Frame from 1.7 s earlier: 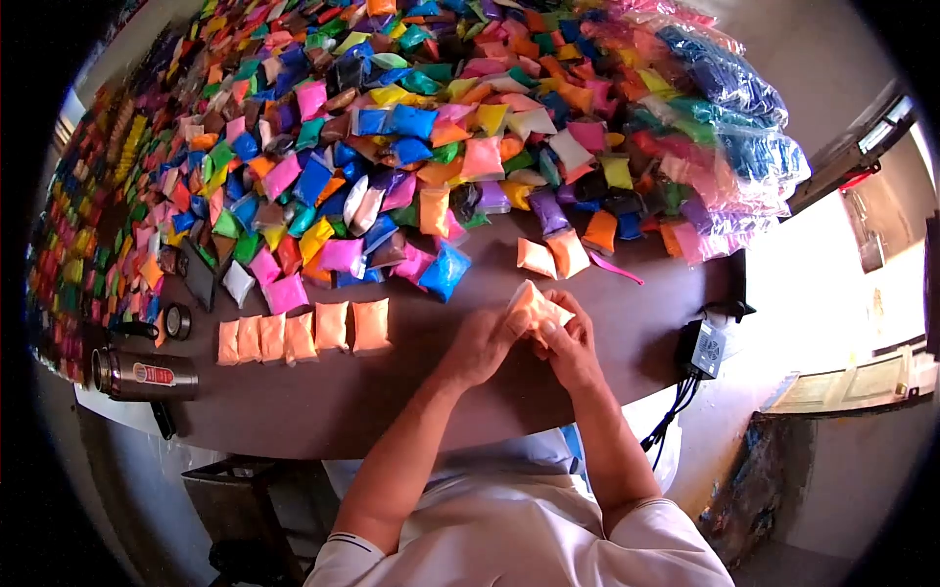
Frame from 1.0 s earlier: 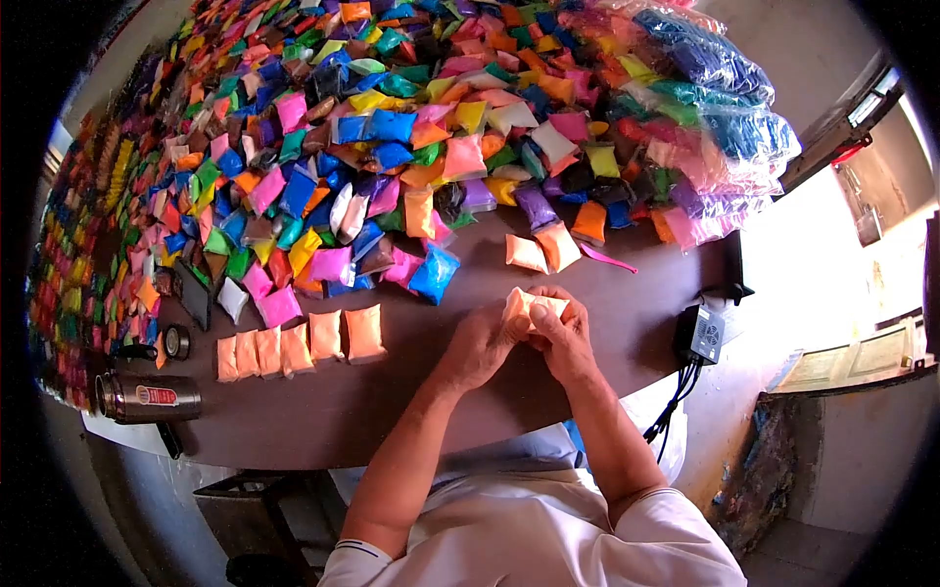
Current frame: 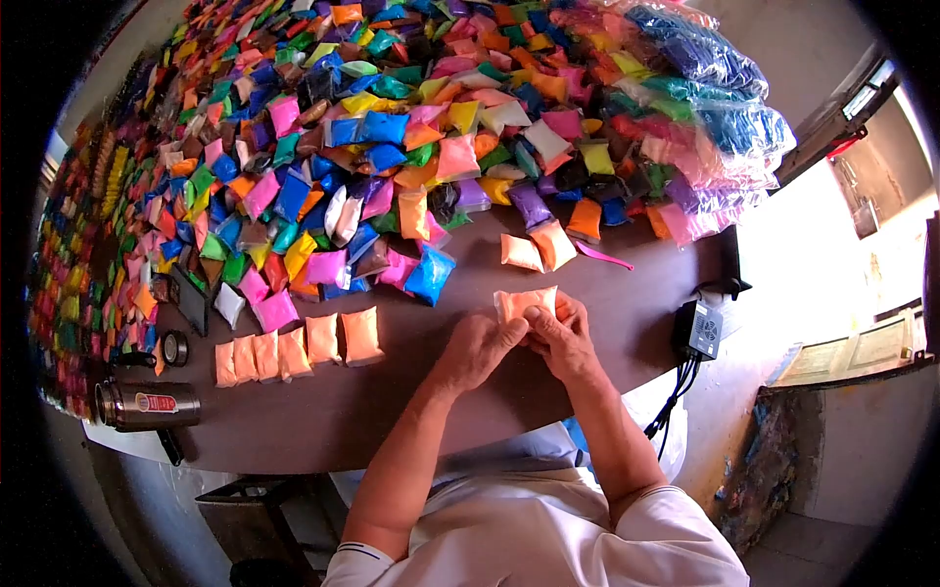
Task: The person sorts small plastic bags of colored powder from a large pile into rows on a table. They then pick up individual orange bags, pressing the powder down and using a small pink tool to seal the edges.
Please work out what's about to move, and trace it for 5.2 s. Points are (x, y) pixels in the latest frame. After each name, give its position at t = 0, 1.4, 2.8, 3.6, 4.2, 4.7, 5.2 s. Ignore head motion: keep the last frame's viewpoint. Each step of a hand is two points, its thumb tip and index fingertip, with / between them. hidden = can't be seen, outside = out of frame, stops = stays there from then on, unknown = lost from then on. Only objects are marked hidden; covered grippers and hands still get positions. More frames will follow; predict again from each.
light orange powder bag: (524, 305) (529, 306) (474, 409) (467, 444) (457, 460) (452, 449) (460, 450)
small pink tool: (602, 257) (602, 257) (602, 257) (602, 257) (602, 257) (591, 259) (537, 387)
left hand: (524, 319)/(521, 329) (518, 315)/(519, 330) (467, 433)/(485, 432) (465, 465)/(477, 455) (452, 478)/(477, 486) (447, 467)/(476, 477) (456, 468)/(485, 475)
right hand: (537, 303)/(520, 302) (543, 308)/(527, 286) (473, 402)/(465, 401) (468, 434)/(461, 439) (549, 347)/(549, 339) (602, 272)/(605, 264) (557, 403)/(553, 397)

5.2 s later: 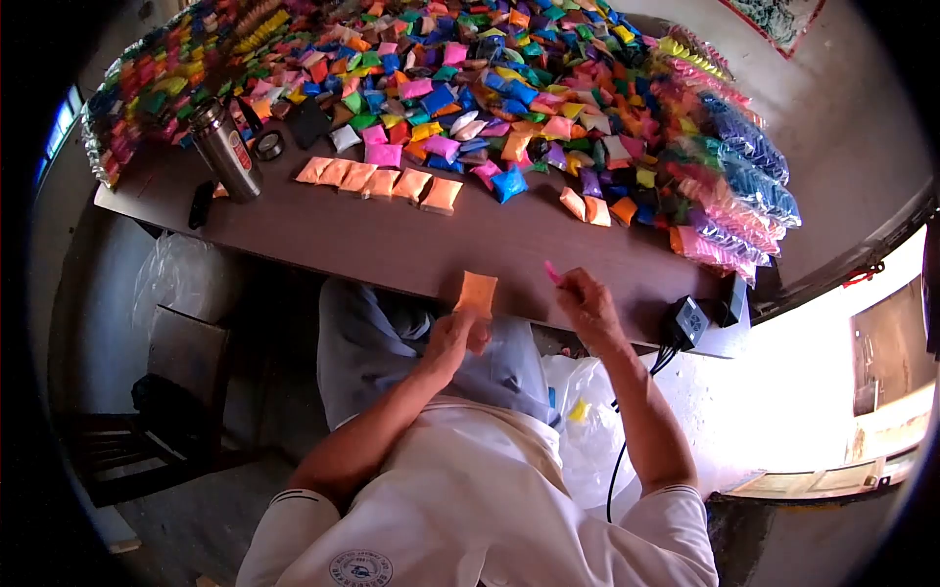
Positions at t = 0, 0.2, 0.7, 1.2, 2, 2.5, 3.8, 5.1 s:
small pink tool: (555, 276) (516, 288) (500, 293) (512, 269) hidden hidden (497, 285) (503, 289)
left hand: (466, 304)/(478, 339) (476, 304)/(482, 333) (486, 301)/(483, 331) (478, 298)/(476, 328) (491, 312)/(494, 318) (481, 300)/(483, 327) (479, 300)/(490, 324) (498, 319)/(496, 322)
right hand: (567, 290)/(566, 284) (529, 301)/(528, 289) (501, 293)/(512, 293) (522, 266)/(529, 268) (496, 267)/(512, 271) (483, 279)/(496, 270) (501, 283)/(509, 283) (511, 289)/(517, 292)

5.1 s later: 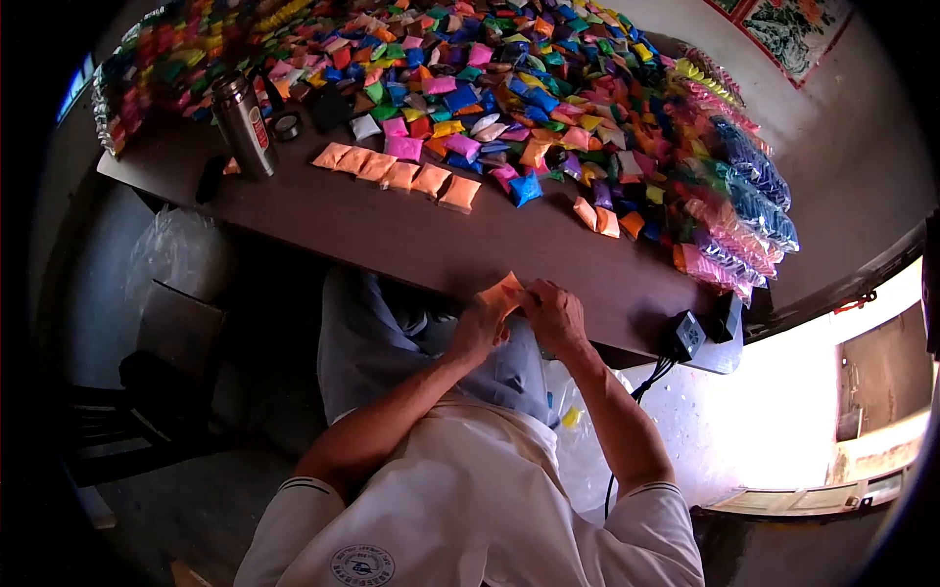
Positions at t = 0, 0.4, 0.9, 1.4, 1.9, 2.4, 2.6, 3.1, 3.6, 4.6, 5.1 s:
small pink tool: (517, 291) (549, 275) (531, 279) (511, 284) (543, 256) (514, 266) (534, 264) hidden hidden (523, 282) (517, 276)
left hand: (509, 320)/(505, 322) (499, 300)/(501, 330) (510, 319)/(514, 303) (506, 331)/(507, 313) (507, 318)/(506, 322) (509, 311)/(502, 338) (493, 301)/(503, 335) (499, 301)/(504, 327) (503, 300)/(505, 332) (508, 302)/(506, 333) (515, 304)/(508, 329)
right hand: (526, 291)/(530, 294) (560, 278)/(562, 283) (516, 287)/(527, 291) (514, 285)/(528, 285) (544, 257)/(556, 263) (523, 278)/(525, 277) (533, 279)/(531, 278) (558, 269)/(552, 275) (535, 299)/(539, 301) (527, 283)/(542, 284) (520, 268)/(534, 273)

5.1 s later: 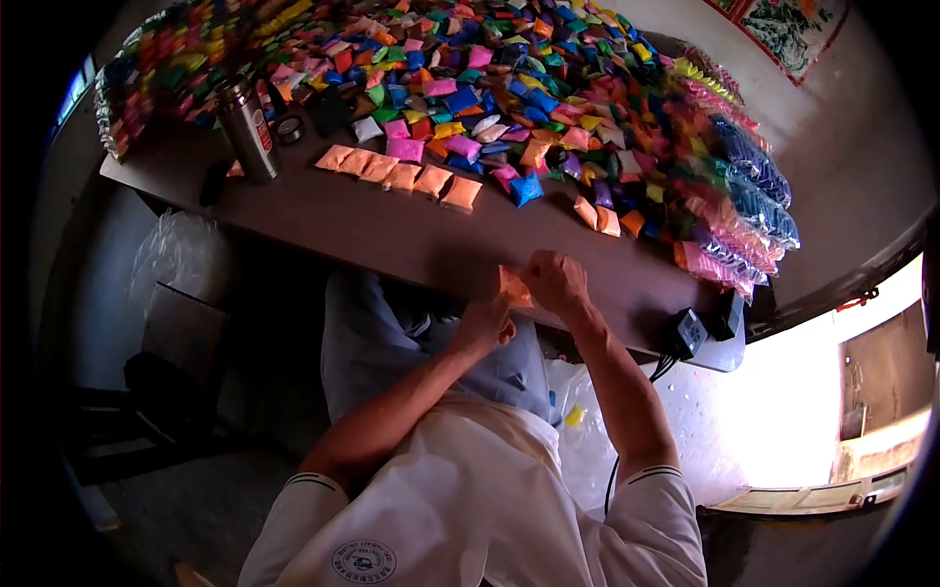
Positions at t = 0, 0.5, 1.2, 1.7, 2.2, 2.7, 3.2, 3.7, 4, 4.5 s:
light orange powder bag: (514, 288) (511, 290) (509, 291) (506, 286) (509, 282) (509, 271) (494, 202) stops
small pink tool: (519, 274) (516, 283) (509, 278) (505, 276) (513, 261) (514, 271) (499, 199) (594, 214) (593, 204) (551, 280)
light orange powder bag: (586, 213) (586, 213) (586, 213) (586, 213) (586, 213) (586, 213) (586, 213) (586, 213) (585, 207) (515, 289)
left hand: (516, 302)/(509, 327) (512, 301)/(504, 331) (508, 300)/(502, 333) (507, 297)/(505, 321) (501, 294)/(502, 319) (496, 295)/(483, 325) (486, 314)/(469, 340) (494, 332)/(485, 353) (500, 330)/(486, 352) (510, 314)/(507, 340)
right hand: (521, 267)/(535, 272) (523, 282)/(537, 281) (516, 279)/(527, 278) (507, 273)/(524, 275) (519, 257)/(533, 261) (511, 279)/(515, 262) (497, 205)/(505, 193) (586, 227)/(598, 215) (587, 214)/(592, 210) (536, 286)/(540, 303)

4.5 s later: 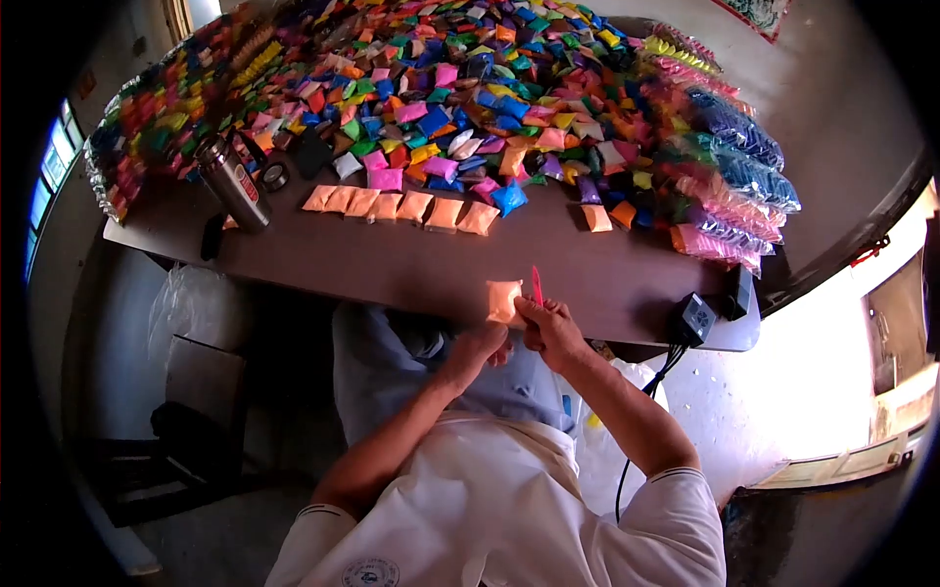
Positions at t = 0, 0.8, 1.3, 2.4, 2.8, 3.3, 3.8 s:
small pink tool: (538, 288) (539, 302) (541, 313) (554, 305) (534, 307) (537, 305) (527, 321)
light orange powder bag: (504, 302) (510, 318) (510, 327) (521, 331) (514, 327) (514, 327) (503, 318)
left hand: (501, 328)/(503, 353) (509, 344)/(512, 348) (511, 345)/(512, 360) (501, 341)/(511, 367) (508, 339)/(519, 351) (504, 339)/(513, 354) (499, 321)/(505, 346)
right hand: (523, 296)/(529, 312) (515, 311)/(519, 321) (512, 327)/(509, 336) (525, 326)/(519, 333) (524, 322)/(518, 335) (522, 315)/(512, 328) (531, 316)/(536, 316)

